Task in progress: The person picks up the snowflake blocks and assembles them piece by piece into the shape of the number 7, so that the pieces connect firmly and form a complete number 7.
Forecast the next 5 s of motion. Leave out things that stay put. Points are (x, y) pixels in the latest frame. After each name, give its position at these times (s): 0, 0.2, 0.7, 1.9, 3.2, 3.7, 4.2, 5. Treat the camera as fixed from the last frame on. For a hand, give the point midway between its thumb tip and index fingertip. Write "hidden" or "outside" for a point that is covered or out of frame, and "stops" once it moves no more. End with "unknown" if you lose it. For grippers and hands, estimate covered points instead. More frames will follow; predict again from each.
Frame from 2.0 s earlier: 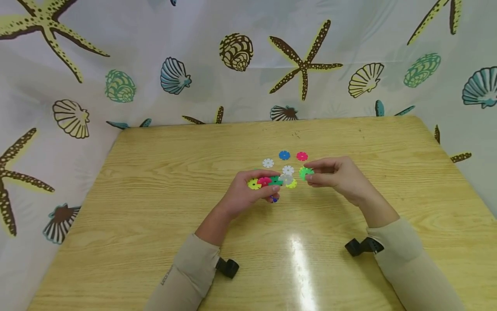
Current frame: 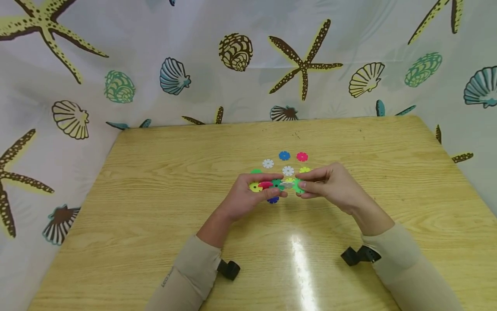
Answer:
multicolored snowflake block assembly: (274, 185) (274, 185) (274, 184) (277, 182) (272, 201) (268, 199) stops
light green snowflake block: (299, 186) (298, 186) (296, 187) (297, 172) (283, 182) (279, 182) stops
left hand: (266, 180) (266, 181) (266, 180) (260, 169) (270, 174) (267, 174) stops
right hand: (281, 179) (280, 180) (279, 179) (283, 168) (274, 176) (277, 172) (283, 166) (283, 163)

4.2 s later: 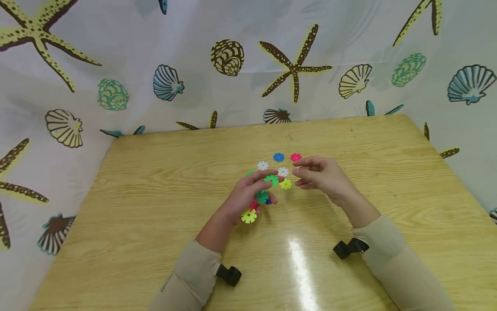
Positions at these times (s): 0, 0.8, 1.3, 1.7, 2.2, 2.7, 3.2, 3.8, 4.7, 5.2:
yellow snowflake block: (299, 172) (299, 172) (299, 172) (299, 171) (300, 171) (299, 172) (298, 173) (299, 170) (294, 172) (281, 181)
right hand: (277, 167) (277, 164) (279, 168) (280, 170) (280, 170) (280, 171) (280, 169) (282, 167) (277, 168) (265, 176)

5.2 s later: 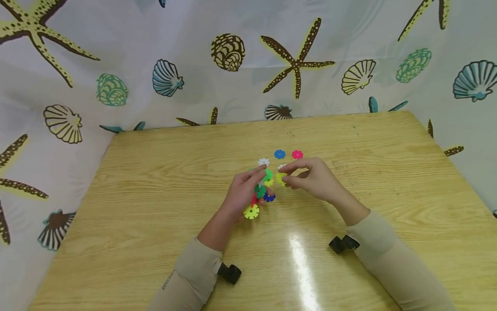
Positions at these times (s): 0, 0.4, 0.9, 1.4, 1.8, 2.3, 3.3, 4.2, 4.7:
multicolored snowflake block assembly: (259, 194) (260, 194) (262, 194) (264, 198) (263, 199) (274, 203) (266, 203) stops
light green snowflake block: (266, 175) (267, 176) (269, 176) (268, 178) (269, 179) (270, 185) hidden hidden hidden
yellow snowflake block: (282, 179) (279, 179) (278, 179) (275, 179) (275, 180) (274, 182) stops
left hand: (252, 167) (253, 167) (253, 167) (253, 169) (254, 170) (261, 174) stops
right hand: (266, 173) (264, 174) (262, 175) (262, 177) (262, 178) (262, 177) (270, 164) (279, 152) (280, 150)

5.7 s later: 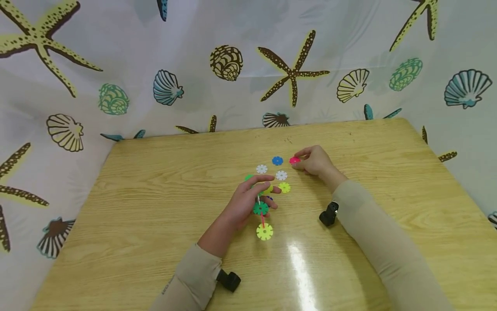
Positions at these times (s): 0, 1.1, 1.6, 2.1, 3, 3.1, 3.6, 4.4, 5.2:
pink snowflake block: (295, 161) (296, 159) (295, 161) (289, 169) (276, 182) (276, 182) (277, 184) (274, 184) (274, 188)
right hand: (276, 160) (279, 158) (278, 159) (274, 166) (262, 178) (262, 178) (263, 177) (260, 178) (259, 181)

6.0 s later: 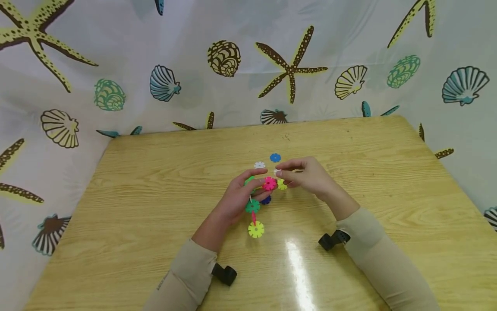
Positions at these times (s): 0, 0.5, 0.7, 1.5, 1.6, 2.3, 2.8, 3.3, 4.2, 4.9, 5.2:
light blue snowflake block: (275, 157) (275, 157) (275, 157) (275, 157) (275, 157) (277, 158) (277, 156) (279, 156) (280, 160) (276, 173) (276, 176)
right hand: (261, 170) (264, 163) (264, 161) (261, 156) (261, 156) (261, 158) (262, 155) (263, 153) (266, 158) (263, 168) (262, 171)

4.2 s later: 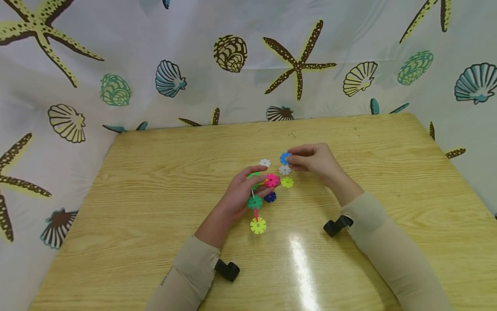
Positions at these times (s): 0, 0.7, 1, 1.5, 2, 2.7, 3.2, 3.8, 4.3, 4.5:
light blue snowflake block: (286, 158) (282, 171) (282, 174) (280, 176) stops
right hand: (272, 155) (269, 166) (268, 169) (267, 171) (266, 173) (264, 175) (263, 175) (261, 172) (268, 162) (269, 159)

